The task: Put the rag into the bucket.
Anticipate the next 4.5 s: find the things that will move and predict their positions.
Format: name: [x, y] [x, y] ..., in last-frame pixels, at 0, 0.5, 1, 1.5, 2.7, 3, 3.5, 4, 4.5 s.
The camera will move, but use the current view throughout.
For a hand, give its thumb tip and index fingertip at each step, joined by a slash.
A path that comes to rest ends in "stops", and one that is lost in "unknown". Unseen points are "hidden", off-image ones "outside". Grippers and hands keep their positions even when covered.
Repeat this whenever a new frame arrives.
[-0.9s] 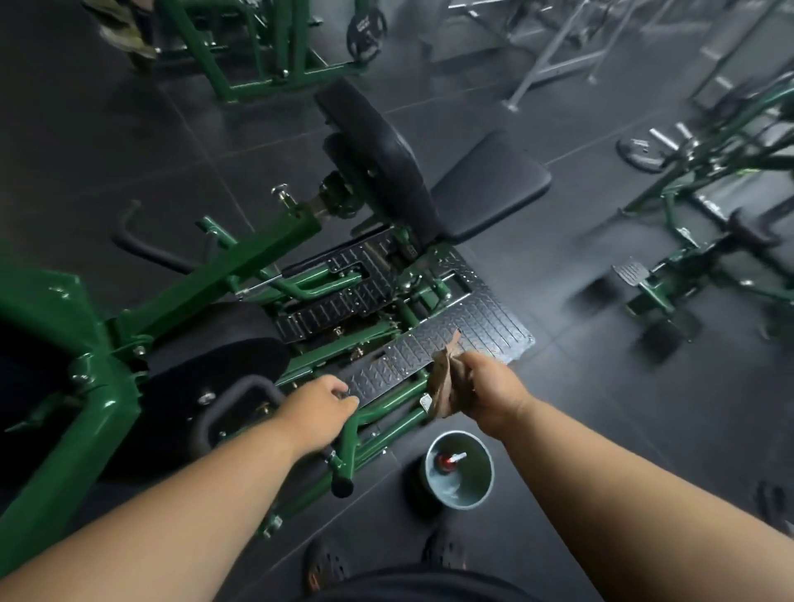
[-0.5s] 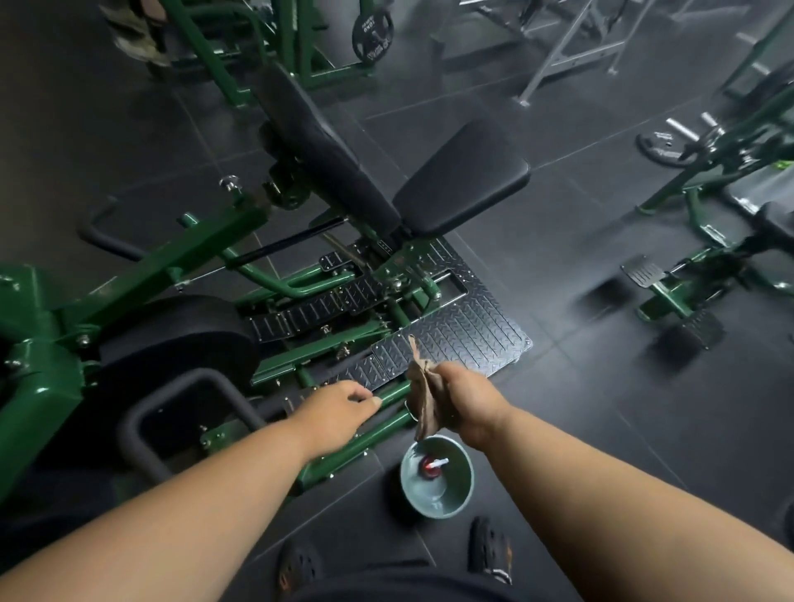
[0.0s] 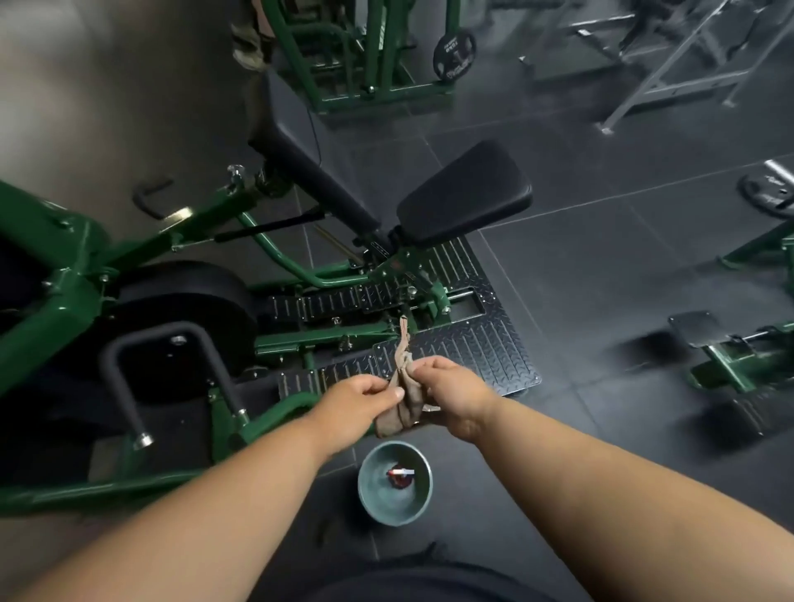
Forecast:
beige cloth rag: [403, 391] [406, 361] [378, 362] [393, 348] [369, 368] [387, 403] [412, 412] [397, 446] [378, 465]
left hand: [400, 390]/[400, 394] [390, 363]/[401, 364] [349, 342]/[361, 340] [369, 320]/[379, 318] [314, 352]/[313, 360] [382, 390]/[369, 384] [411, 433]/[392, 428] [366, 465]/[363, 463] [343, 475]/[355, 479]
right hand: [409, 374]/[408, 385] [442, 356]/[430, 362] [426, 342]/[428, 343] [416, 325]/[413, 326] [399, 341]/[385, 339] [392, 362]/[379, 345] [405, 379]/[393, 379] [426, 425]/[415, 415] [396, 450]/[402, 452]

